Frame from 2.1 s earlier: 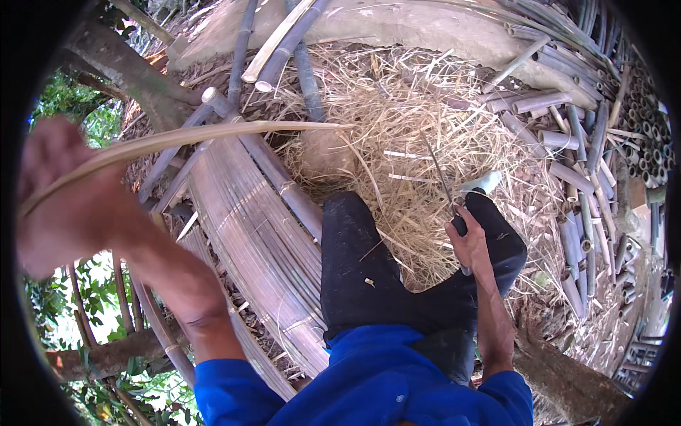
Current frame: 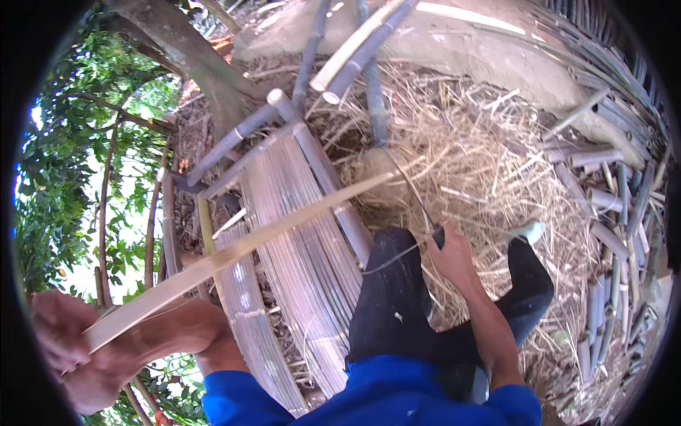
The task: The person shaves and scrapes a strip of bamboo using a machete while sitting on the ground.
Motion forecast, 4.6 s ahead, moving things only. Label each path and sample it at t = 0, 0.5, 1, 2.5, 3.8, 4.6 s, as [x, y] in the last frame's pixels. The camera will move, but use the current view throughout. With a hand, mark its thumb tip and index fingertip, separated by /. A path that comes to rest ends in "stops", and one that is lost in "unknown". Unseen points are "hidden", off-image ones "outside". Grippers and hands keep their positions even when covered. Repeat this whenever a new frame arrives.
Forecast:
long bamboo strip: hidden [266, 214] [263, 235] [339, 215] [308, 217] [307, 220]
machete with black handle: [418, 200] [428, 213] [409, 230] [391, 214] [425, 235] [431, 227]
right hand: [428, 239]/[440, 228] [434, 252]/[443, 245] [413, 249]/[421, 238] [397, 229]/[406, 221] [429, 254]/[434, 260] [430, 236]/[430, 228]

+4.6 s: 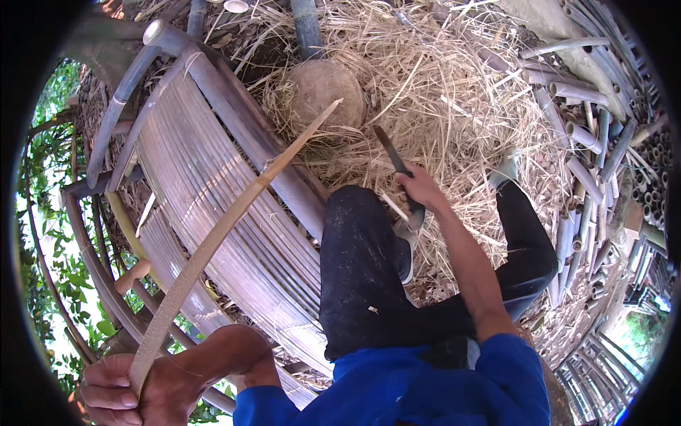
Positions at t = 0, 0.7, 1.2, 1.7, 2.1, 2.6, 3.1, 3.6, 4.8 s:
long bamboo strip: [226, 224] [228, 219] [219, 224] [209, 230] [135, 323] [152, 388] [156, 387] [138, 361] [132, 361]
machete with black handle: [397, 162] [497, 178] [411, 163] [468, 183] [561, 136] [617, 216] [639, 250] [637, 282] [638, 294]
right hand: [397, 175]/[395, 161] [500, 191]/[498, 180] [413, 169]/[414, 157] [476, 204]/[477, 192] [566, 188]/[574, 160] [604, 270]/[611, 244] [617, 293]/[622, 270] [609, 323]/[614, 303] [607, 334]/[611, 315]

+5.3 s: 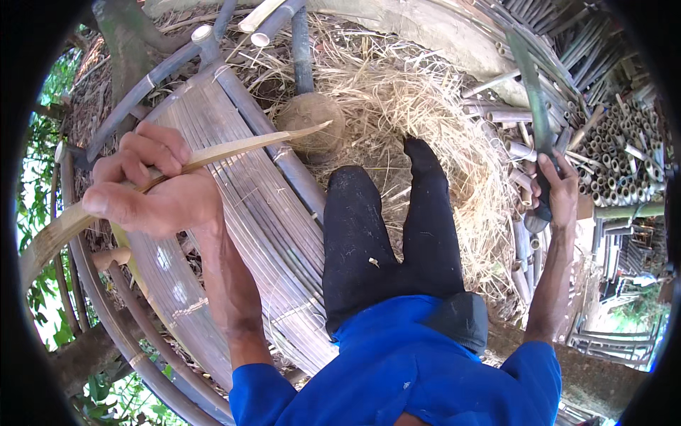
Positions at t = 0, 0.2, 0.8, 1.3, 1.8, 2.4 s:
long bamboo strip: [191, 160] [198, 170] [217, 151] [216, 160] [285, 145] [314, 108]
machete with black handle: [539, 119] [534, 121] [514, 127] [487, 117] [378, 172] [331, 138]
left hand: [82, 201]/[143, 176] [97, 218]/[156, 181] [88, 222]/[154, 176] [96, 259]/[156, 189] unknown
right hand: [542, 158]/[537, 156] [538, 162]/[533, 156] [519, 165]/[515, 160] [483, 167]/[488, 150] [384, 187]/[387, 168] [357, 167]/[359, 157]

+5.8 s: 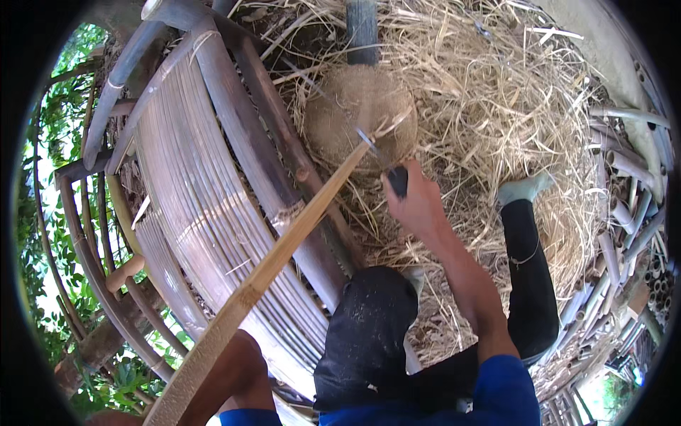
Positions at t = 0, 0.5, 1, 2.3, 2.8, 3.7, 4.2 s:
long bamboo strip: hidden hidden [254, 262] outside outside [204, 359] [218, 303]
machete with black handle: [356, 130] [341, 124] [373, 118] outside [205, 387] [314, 232] [387, 137]
right hand: [387, 175]/[403, 167] [390, 188]/[406, 169] [398, 195]/[416, 180] outside [324, 397]/[326, 393] [358, 258]/[365, 249] [407, 180]/[410, 162]

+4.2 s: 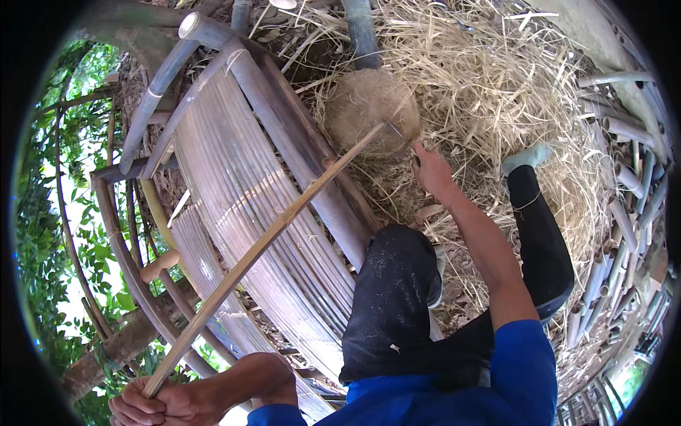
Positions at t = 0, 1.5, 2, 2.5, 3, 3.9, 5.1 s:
long bamboo strip: [261, 246] [243, 341] [241, 324] [254, 281] [248, 280] [223, 364] [242, 274]
machete with black handle: [392, 128] [330, 245] [336, 201] [339, 167] [392, 133] [230, 350] [386, 136]
right hand: [412, 161]/[413, 146] [367, 264]/[368, 250] [359, 250]/[361, 237] [379, 200]/[381, 191] [423, 169]/[422, 154] [334, 339]/[335, 334] [415, 166]/[415, 156]

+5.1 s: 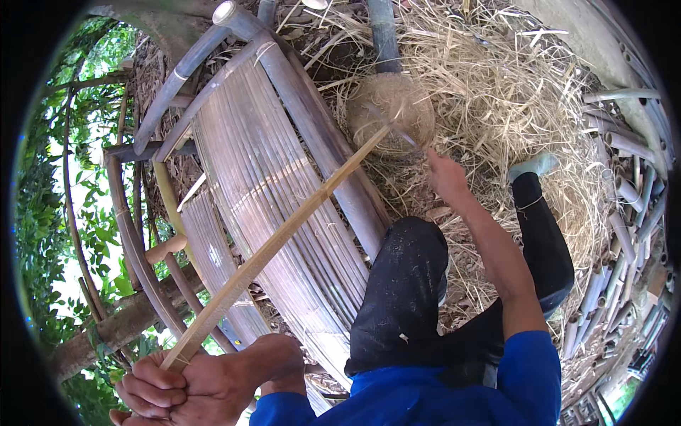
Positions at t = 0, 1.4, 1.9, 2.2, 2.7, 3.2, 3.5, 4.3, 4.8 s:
long bamboo strip: [271, 246] [283, 327] [290, 258] [286, 242] [303, 1] [257, 274] [487, 296] [483, 281] [481, 278]
machete with black handle: [404, 136] [265, 298] [385, 142] [414, 135] [502, 124] [626, 212] [593, 262] [474, 290] [551, 203]
left hand: outside/[131, 414] outside outside outside [369, 80]/[360, 47] [340, 385]/[342, 208] [453, 342]/[465, 303] [417, 359]/[424, 336] [398, 364]/[408, 352]
right hand: [430, 166]/[430, 157] [372, 299]/[374, 289] [416, 177]/[417, 165] [430, 165]/[432, 150] [509, 178]/[520, 177] [588, 250]/[580, 260] [573, 314]/[561, 298] [497, 324]/[525, 283] [555, 262]/[557, 252]

